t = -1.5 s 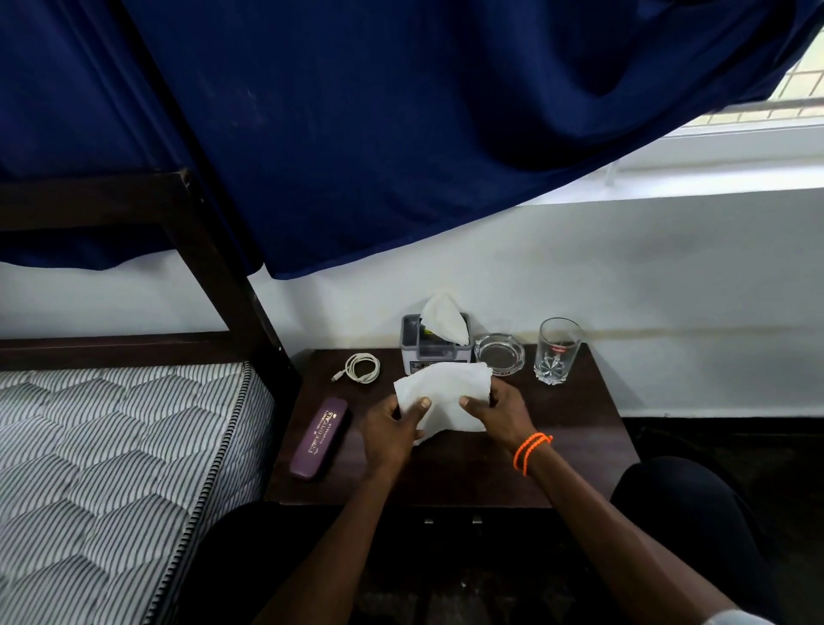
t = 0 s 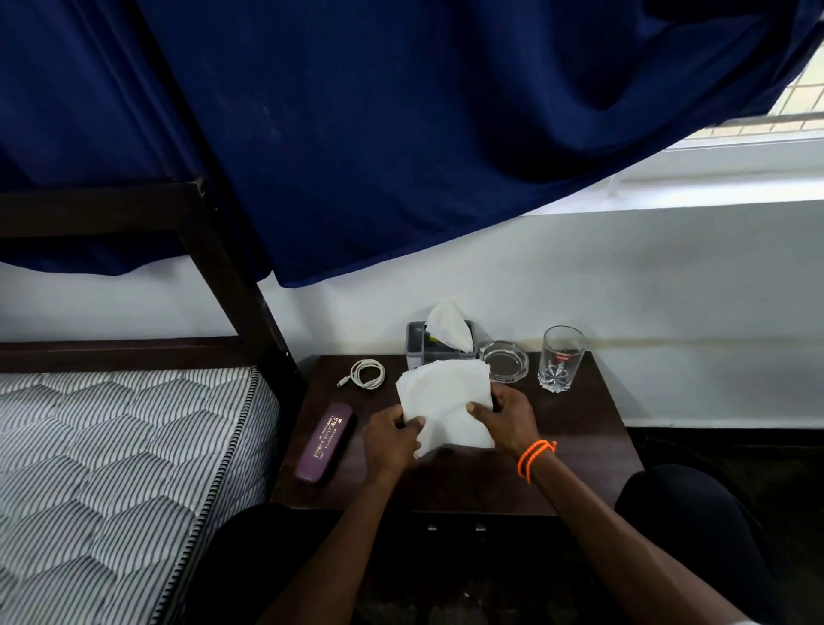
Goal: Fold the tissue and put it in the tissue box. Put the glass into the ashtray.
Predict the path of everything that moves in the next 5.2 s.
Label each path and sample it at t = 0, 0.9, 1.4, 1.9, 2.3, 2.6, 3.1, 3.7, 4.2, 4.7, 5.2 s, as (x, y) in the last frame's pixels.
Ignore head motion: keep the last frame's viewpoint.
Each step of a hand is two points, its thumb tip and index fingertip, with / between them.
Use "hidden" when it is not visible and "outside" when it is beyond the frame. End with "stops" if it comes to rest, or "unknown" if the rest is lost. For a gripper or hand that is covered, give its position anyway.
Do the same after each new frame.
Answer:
white paper tissue: (447, 403) (413, 295) (403, 301) (407, 314) (410, 323) (420, 318) (408, 324) stops
clear drinking glass: (560, 360) (560, 360) (560, 360) (560, 360) (560, 360) (560, 360) (560, 360) (561, 357) (566, 336) (518, 321) (507, 340)
left hand: (419, 422)/(417, 425) (407, 314)/(404, 326) (402, 324)/(399, 330) (394, 321)/(394, 327) (404, 318)/(394, 310) (421, 317)/(415, 305) (530, 355)/(525, 353) (553, 363)/(549, 348) (556, 349)/(554, 334) (509, 331)/(501, 328) (492, 347)/(491, 347)
right hand: (471, 410)/(470, 399) (425, 306)/(439, 307) (419, 314)/(422, 309) (415, 326)/(422, 321) (417, 320)/(430, 314) (449, 325)/(461, 319) (551, 376)/(560, 379) (554, 377)/(572, 355) (556, 359)/(574, 332) (509, 337)/(525, 315) (503, 358)/(514, 333)

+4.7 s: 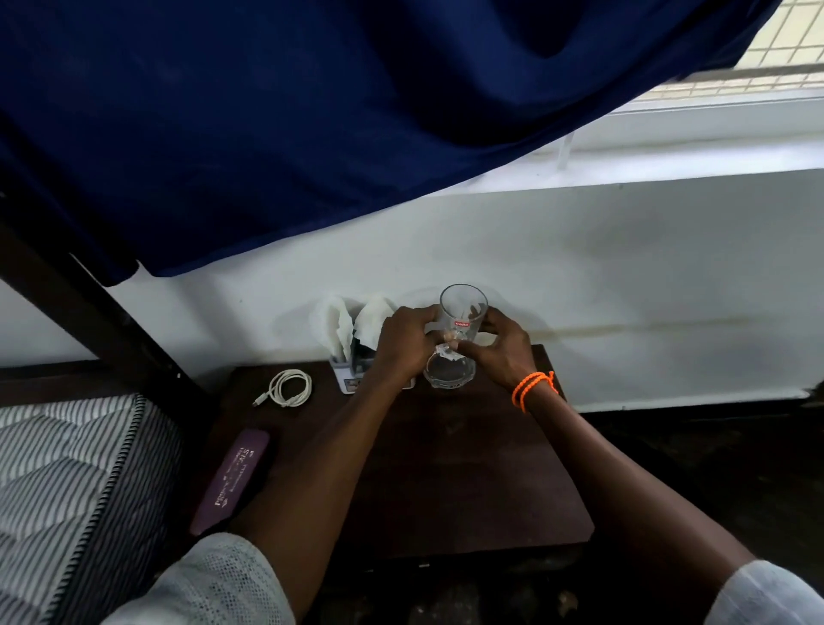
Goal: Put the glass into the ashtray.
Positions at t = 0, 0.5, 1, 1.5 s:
clear drinking glass: (460, 321) (449, 342) stops
left hand: (449, 334)/(440, 330) (432, 351)/(432, 351) (424, 356)/(430, 356) (409, 344)/(416, 327)
right hand: (449, 342)/(467, 313) (444, 364)/(458, 332) (444, 369)/(458, 336) (444, 373)/(470, 328)

